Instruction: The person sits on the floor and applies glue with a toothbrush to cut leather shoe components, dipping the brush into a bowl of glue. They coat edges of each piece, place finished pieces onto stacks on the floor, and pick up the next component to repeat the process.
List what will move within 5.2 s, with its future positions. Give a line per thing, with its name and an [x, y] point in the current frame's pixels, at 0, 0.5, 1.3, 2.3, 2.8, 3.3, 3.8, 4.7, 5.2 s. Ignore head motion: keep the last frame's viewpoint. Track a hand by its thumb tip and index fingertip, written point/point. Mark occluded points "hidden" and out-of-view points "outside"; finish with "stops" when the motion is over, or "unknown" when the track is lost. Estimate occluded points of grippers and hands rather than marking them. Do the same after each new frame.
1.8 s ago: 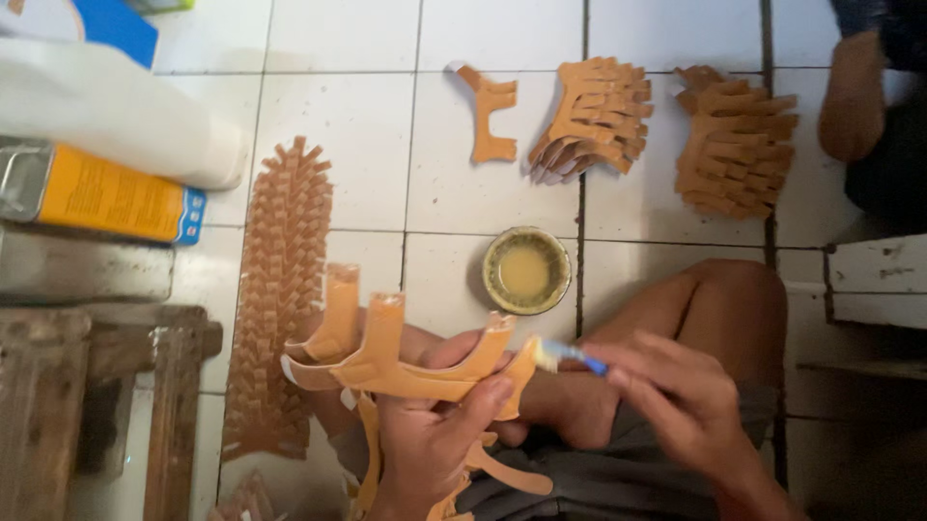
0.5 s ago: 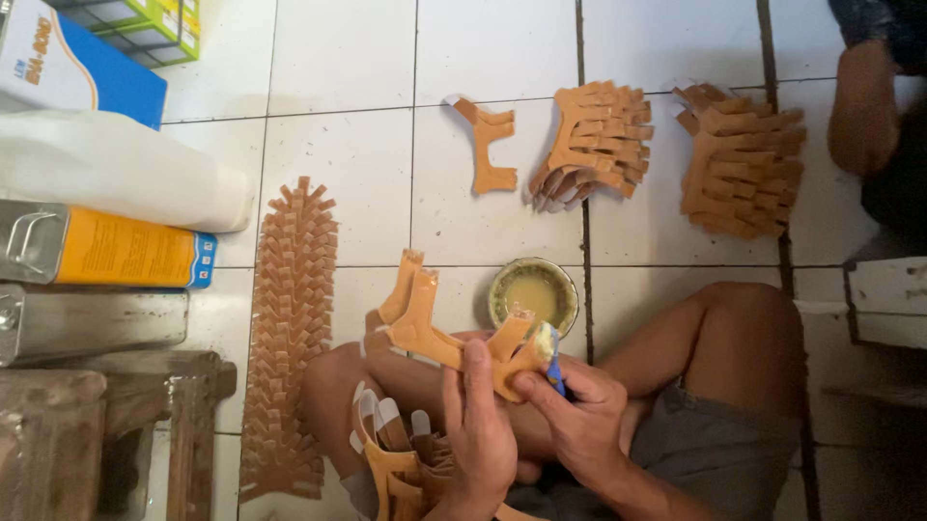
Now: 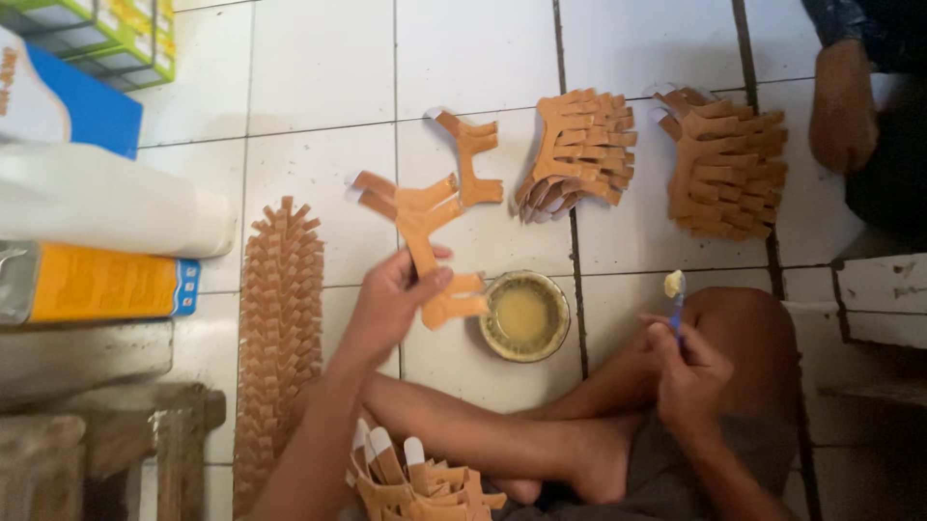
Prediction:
blue toothbrush: [676, 314] [668, 305] [654, 303] [638, 285] [628, 286] [615, 294] [525, 396] [542, 325] [558, 299]
pair of tan leather strap pieces: [422, 250] [473, 195] [473, 188] [473, 181] stops
pair of tan leather strap pieces: hidden hidden hidden hidden [410, 512] [383, 493] [383, 499] [435, 460] [375, 477]
left hand: [444, 277]/[445, 262] [487, 211]/[479, 192] [482, 216]/[464, 192] [346, 483]/[327, 444] [409, 516]/[398, 494] [369, 503]/[364, 485] [396, 515]/[395, 476] [406, 423]/[431, 421] [344, 458]/[350, 432]
right hand: [655, 329]/[648, 320] [658, 321]/[647, 320] [646, 322]/[634, 320] [648, 299]/[634, 295] [635, 297]/[622, 294] [625, 309]/[610, 309] [510, 430]/[495, 374] [541, 351]/[527, 326] [577, 311]/[580, 308]

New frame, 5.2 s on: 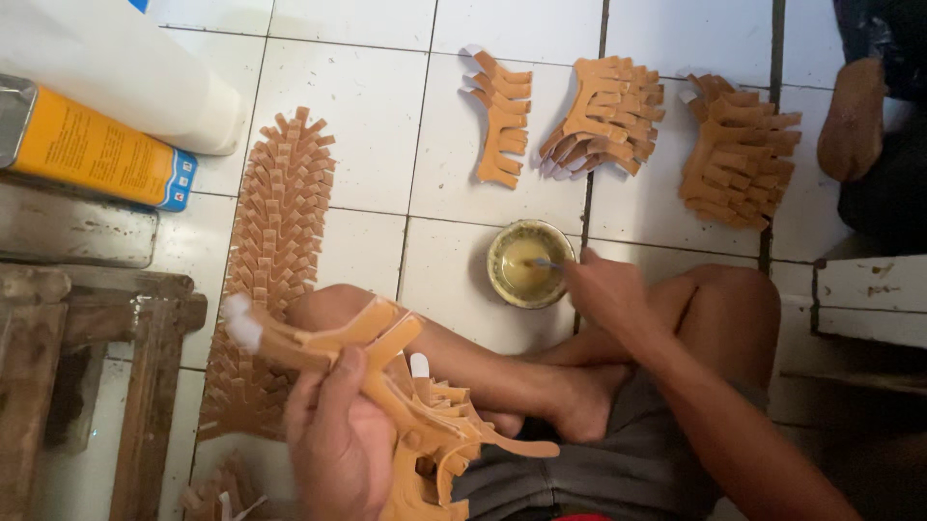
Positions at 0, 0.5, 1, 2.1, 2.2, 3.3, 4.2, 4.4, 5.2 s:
blue toothbrush: [558, 265] [693, 292] [601, 347] [592, 288] [636, 281] [643, 326] [615, 345] [603, 308] [585, 362]
pair of tan leather strap pieces: [374, 384] [487, 404] [501, 416] [508, 421] [492, 406] [487, 381] [448, 368] [450, 369] [424, 370]
left hand: [345, 360]/[353, 338] [487, 382]/[489, 341] [509, 378]/[518, 343] [514, 390]/[520, 344] [495, 378]/[496, 329] [474, 338]/[472, 287] [517, 392]/[526, 348] [522, 399]/[529, 354] [504, 374]/[508, 338]
right hand: [574, 279]/[577, 276] [711, 317]/[710, 291] [613, 358]/[607, 325] [619, 315]/[613, 278] [644, 303]/[643, 266] [623, 349]/[612, 319] [628, 360]/[613, 330] [630, 341]/[617, 310] [607, 371]/[592, 346]

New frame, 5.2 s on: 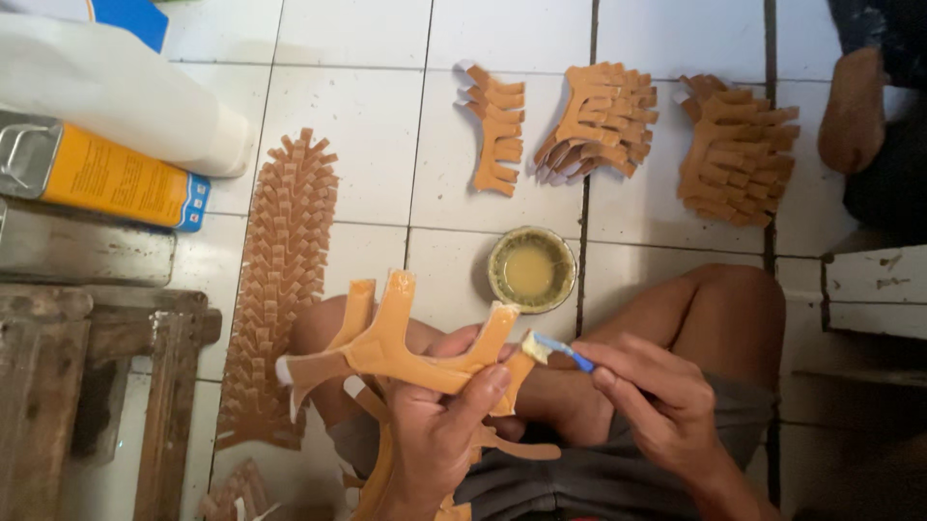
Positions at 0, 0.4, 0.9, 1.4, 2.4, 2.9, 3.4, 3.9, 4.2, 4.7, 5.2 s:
blue toothbrush: [579, 359] [585, 333] [650, 271] [550, 341] [568, 307] [675, 280] [666, 276] [660, 281] [660, 280] [658, 282] [654, 264]
pair of tan leather strap pieces: [420, 370] [419, 367] [420, 319] [457, 292] [464, 302] [444, 193] [484, 120] [482, 129] [481, 131] [482, 135] [486, 118]
left hand: [498, 372]/[501, 337] [491, 376]/[498, 342] [459, 326]/[467, 313] [480, 284]/[495, 286] [487, 310]/[501, 297] [452, 218]/[454, 212] [484, 136]/[487, 115] [480, 141]/[480, 131] [480, 146]/[476, 135] [478, 140]/[466, 123] [441, 184]/[429, 158]
right hand: [601, 368]/[585, 343] [615, 355]/[601, 328] [667, 291]/[663, 269] [529, 353]/[535, 337] [546, 322]/[543, 312] [658, 288]/[651, 285] [652, 288]/[639, 290] [645, 295]/[632, 296] [646, 293]/[631, 295] [645, 297]/[630, 299] [651, 283]/[638, 276]

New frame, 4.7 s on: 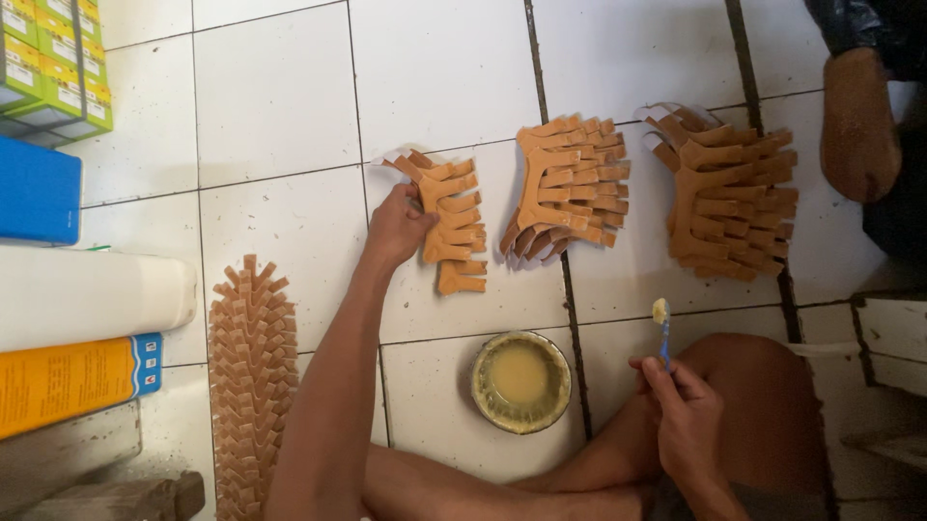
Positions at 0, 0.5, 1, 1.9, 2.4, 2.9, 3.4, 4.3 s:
blue toothbrush: [665, 344] [656, 328] [616, 330] [594, 339] [574, 354] [565, 340] [683, 432] [587, 421]
left hand: [436, 216]/[420, 197] [398, 296]/[380, 266] outside outside outside outside outside/[484, 510] outside/[507, 493]
right hand: [653, 365]/[636, 367] [656, 353]/[640, 342] [624, 345]/[606, 340] [604, 361]/[589, 351] [585, 368]/[577, 346] [598, 362]/[591, 345] [710, 459]/[701, 428] [618, 450]/[604, 418]

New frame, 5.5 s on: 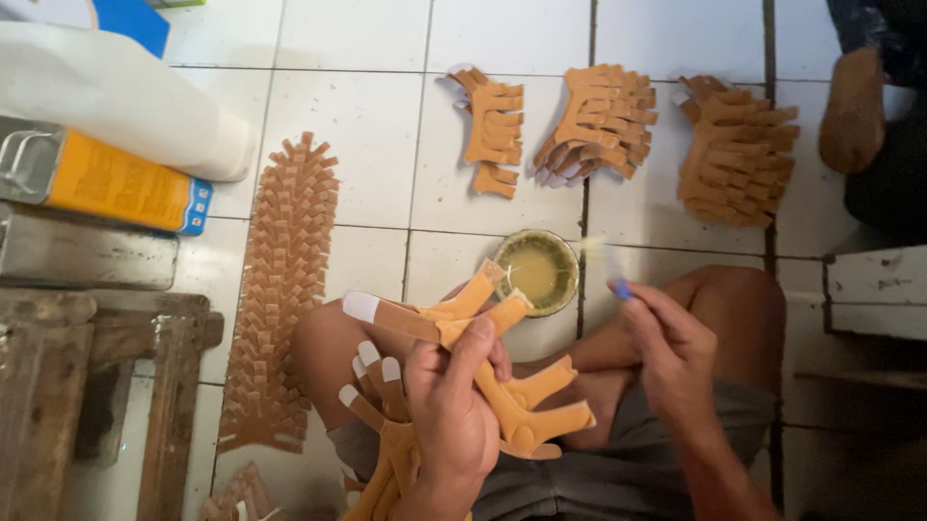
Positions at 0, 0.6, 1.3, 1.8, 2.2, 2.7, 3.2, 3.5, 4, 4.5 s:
blue toothbrush: [618, 284] [606, 341] [603, 355] [620, 323] [582, 338] [586, 326] [580, 344] [596, 351] [574, 348] [645, 296]
pair of tan leather strap pieces: [485, 376] [478, 359] [446, 362] [440, 355] [437, 361] [426, 359] [437, 356] [439, 343] [453, 348] [403, 267]
left hand: [479, 323]/[485, 285] [533, 376]/[539, 350] [504, 380]/[517, 348] [496, 358]/[507, 325] [509, 372]/[500, 324] [496, 369]/[480, 313] [501, 366]/[488, 312] [491, 337]/[488, 308] [484, 343]/[498, 323] [420, 294]/[413, 262]
right hand: [630, 311]/[620, 289] [574, 360]/[572, 333] [615, 363]/[602, 331] [609, 354]/[597, 332] [576, 362]/[570, 335] [609, 350]/[595, 321] [607, 352]/[595, 325] [568, 368]/[560, 352] [536, 358]/[533, 357] [627, 311]/[614, 305]

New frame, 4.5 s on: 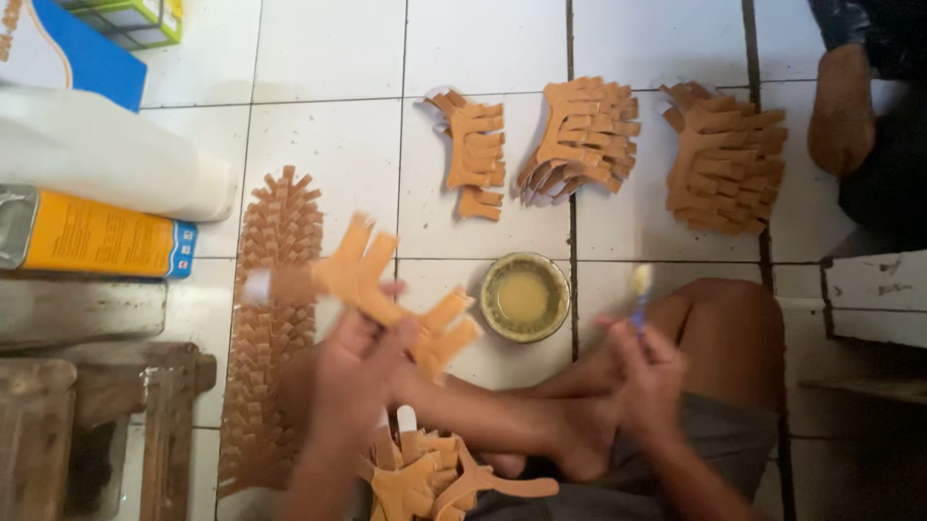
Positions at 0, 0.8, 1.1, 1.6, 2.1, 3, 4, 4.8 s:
blue toothbrush: [639, 313] [663, 294] [658, 297] [655, 297] [654, 290] [645, 270] [650, 273] [561, 372]
pair of tan leather strap pieces: [384, 307] [455, 184] [455, 185] [456, 188] [455, 189] [462, 177] stops
pair of tan leather strap pieces: hidden hidden hidden hidden hidden hidden [416, 507] [454, 440]
left hand: [405, 331]/[397, 297] [456, 202]/[455, 181] [456, 204]/[455, 189] [459, 204]/[451, 190] [451, 194]/[436, 172] [327, 478]/[312, 442] [411, 509]/[389, 517] [459, 448]/[474, 410]
right hand: [620, 329]/[608, 323] [653, 311]/[634, 310] [648, 314]/[630, 312] [646, 314]/[629, 314] [645, 309]/[628, 309] [641, 289]/[626, 289] [643, 287]/[629, 292] [535, 388]/[536, 383]

